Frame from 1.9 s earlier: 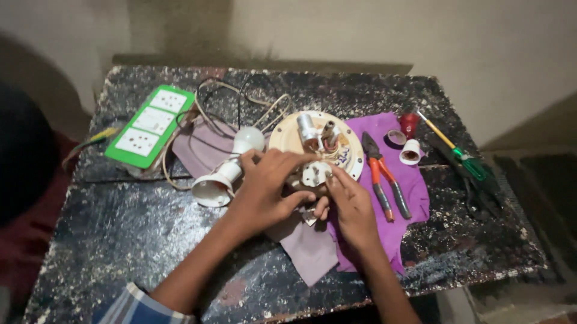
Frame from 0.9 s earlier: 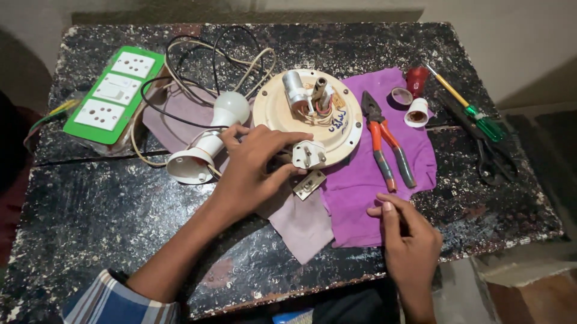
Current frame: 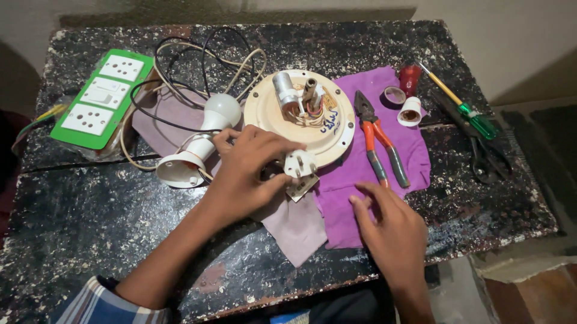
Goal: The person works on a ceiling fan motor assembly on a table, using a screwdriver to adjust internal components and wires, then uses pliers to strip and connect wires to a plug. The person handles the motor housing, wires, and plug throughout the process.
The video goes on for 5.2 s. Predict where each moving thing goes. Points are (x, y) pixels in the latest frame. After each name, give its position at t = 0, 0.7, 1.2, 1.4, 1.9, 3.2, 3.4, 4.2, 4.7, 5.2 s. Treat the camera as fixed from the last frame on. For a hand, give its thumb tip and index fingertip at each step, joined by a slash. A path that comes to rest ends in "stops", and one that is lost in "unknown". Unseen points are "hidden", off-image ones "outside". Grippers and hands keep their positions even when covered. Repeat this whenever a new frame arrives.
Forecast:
white three-pin plug: (300, 165) (297, 178) (305, 178) stops
small green-handled screwdriver: hidden (395, 186) (351, 230) (361, 228) (372, 226) (329, 205) (328, 205) (329, 206) (324, 210) (322, 211)
left hand: (291, 182)/(300, 148) (306, 190)/(311, 150) (325, 235)/(334, 223) (327, 231)/(328, 223) (317, 202)/(320, 195) (298, 192)/(302, 183) (305, 198)/(308, 187) (308, 195)/(310, 186) (302, 191)/(308, 189) (307, 194)/(305, 196)
right hand: (355, 199)/(361, 185) (395, 174)/(391, 164) (374, 223)/(363, 217) (387, 218)/(374, 215) (419, 216)/(402, 216) (331, 219)/(333, 197) (330, 220)/(332, 198) (328, 220)/(329, 200) (330, 220)/(327, 203) (327, 223)/(325, 205)

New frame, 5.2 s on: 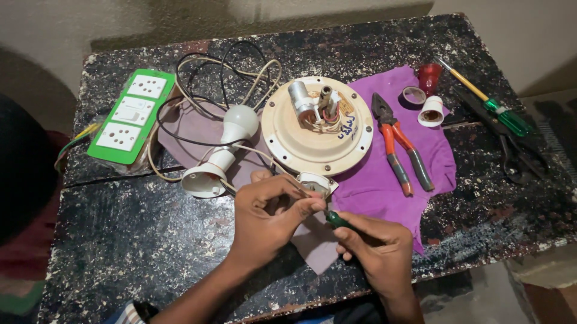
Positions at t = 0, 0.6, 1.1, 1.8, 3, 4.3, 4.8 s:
small green-handled screwdriver: (334, 218) (385, 206) (377, 238) (357, 234) (336, 215) (356, 211) (382, 196)
left hand: (316, 202)/(314, 203) (306, 192)/(312, 169) (306, 203)/(315, 159) (315, 210)/(314, 169) (305, 207)/(312, 173) (307, 213)/(310, 172) (310, 214)/(311, 171)
right hand: (340, 229)/(338, 211) (384, 219)/(383, 203) (387, 245)/(377, 221) (361, 235)/(355, 215) (334, 228)/(340, 191) (346, 217)/(352, 206) (356, 198)/(370, 209)

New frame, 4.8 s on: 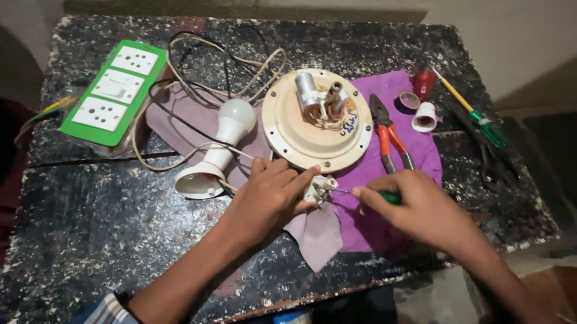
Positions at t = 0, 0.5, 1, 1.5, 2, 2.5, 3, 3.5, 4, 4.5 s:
small green-handled screwdriver: (379, 196) (367, 192) (354, 188) (340, 253) (327, 316) (327, 316) (327, 316) (327, 316) (331, 304) hidden
left hand: (313, 212)/(318, 168) (312, 210)/(319, 171) (310, 210)/(316, 169) (314, 208)/(318, 165) (311, 218)/(324, 178) (330, 317)/(323, 269) outside/(355, 304) outside/(354, 310) (343, 315)/(336, 297) outside/(379, 311)
right hand: (359, 198)/(369, 208) (374, 221)/(348, 190) (357, 200)/(345, 185) (281, 268)/(274, 240) (290, 259)/(309, 239) (296, 262)/(310, 246) (295, 260)/(307, 249) (288, 250)/(298, 239) (304, 245)/(315, 233) (361, 302)/(346, 289)

